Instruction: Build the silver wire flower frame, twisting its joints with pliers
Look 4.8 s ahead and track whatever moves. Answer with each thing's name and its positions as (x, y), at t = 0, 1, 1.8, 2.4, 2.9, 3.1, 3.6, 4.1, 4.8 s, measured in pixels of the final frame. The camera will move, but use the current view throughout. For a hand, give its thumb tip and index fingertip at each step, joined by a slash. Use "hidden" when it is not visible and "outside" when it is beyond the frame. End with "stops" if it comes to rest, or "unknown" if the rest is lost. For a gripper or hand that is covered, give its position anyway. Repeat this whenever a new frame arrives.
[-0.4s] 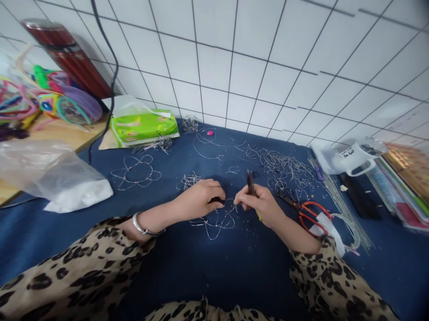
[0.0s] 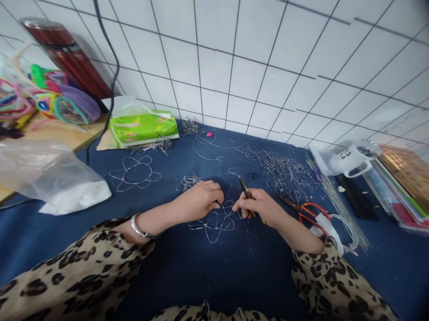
small U-shaped wire petal: hidden hidden hidden hidden hidden hidden (207, 204) (209, 199) (211, 194)
left hand: (220, 203)/(223, 205) (213, 193)/(214, 199) (200, 195)/(202, 199) (200, 198)/(201, 202) (198, 199)/(199, 203) (198, 201)/(199, 206) (195, 197)/(194, 201) (206, 197)/(208, 198) (208, 189)/(209, 191)

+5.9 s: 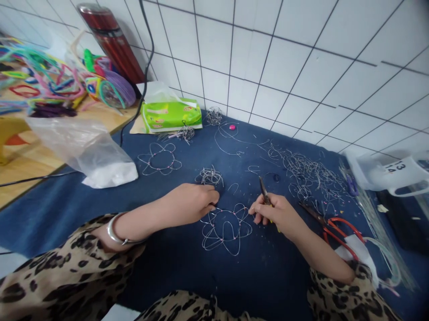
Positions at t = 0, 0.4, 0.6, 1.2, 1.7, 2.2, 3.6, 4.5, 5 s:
yellow-handled pliers: (267, 199) (266, 199) (264, 199) (254, 199) (241, 197) (244, 198) (243, 206) (244, 201) (249, 216)
left hand: (213, 205)/(212, 206) (211, 203)/(211, 207) (212, 204)/(211, 206) (210, 204)/(212, 206) (214, 205)/(223, 209) (217, 205)/(222, 206) (219, 207)/(223, 206) (229, 206)/(228, 212) (230, 204)/(227, 210)
right hand: (257, 206)/(256, 210) (256, 207)/(254, 210) (255, 208)/(254, 211) (243, 206)/(244, 210) (235, 203)/(235, 207) (238, 202)/(238, 206) (239, 207)/(236, 208) (238, 202)/(237, 208) (253, 218)/(259, 219)

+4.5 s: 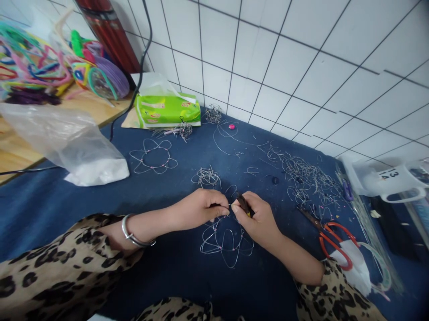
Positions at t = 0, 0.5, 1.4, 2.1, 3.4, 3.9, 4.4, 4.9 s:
yellow-handled pliers: (244, 205) (247, 221) (244, 218) (259, 207) (244, 217) stops
right hand: (237, 206)/(236, 213) (252, 223)/(258, 224) (252, 222)/(256, 223) (263, 211)/(269, 213) (252, 220)/(254, 220) (251, 219)/(253, 219) stops

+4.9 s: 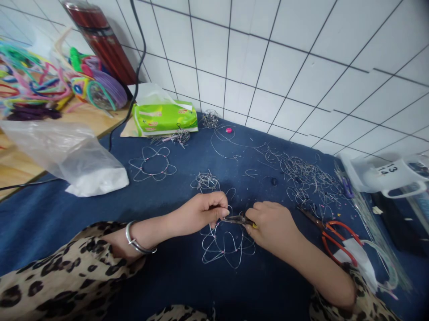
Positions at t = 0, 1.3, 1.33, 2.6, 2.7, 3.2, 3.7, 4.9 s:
silver wire flower frame: (228, 241) (227, 240) (227, 240) (223, 245) (223, 246) (220, 242) stops

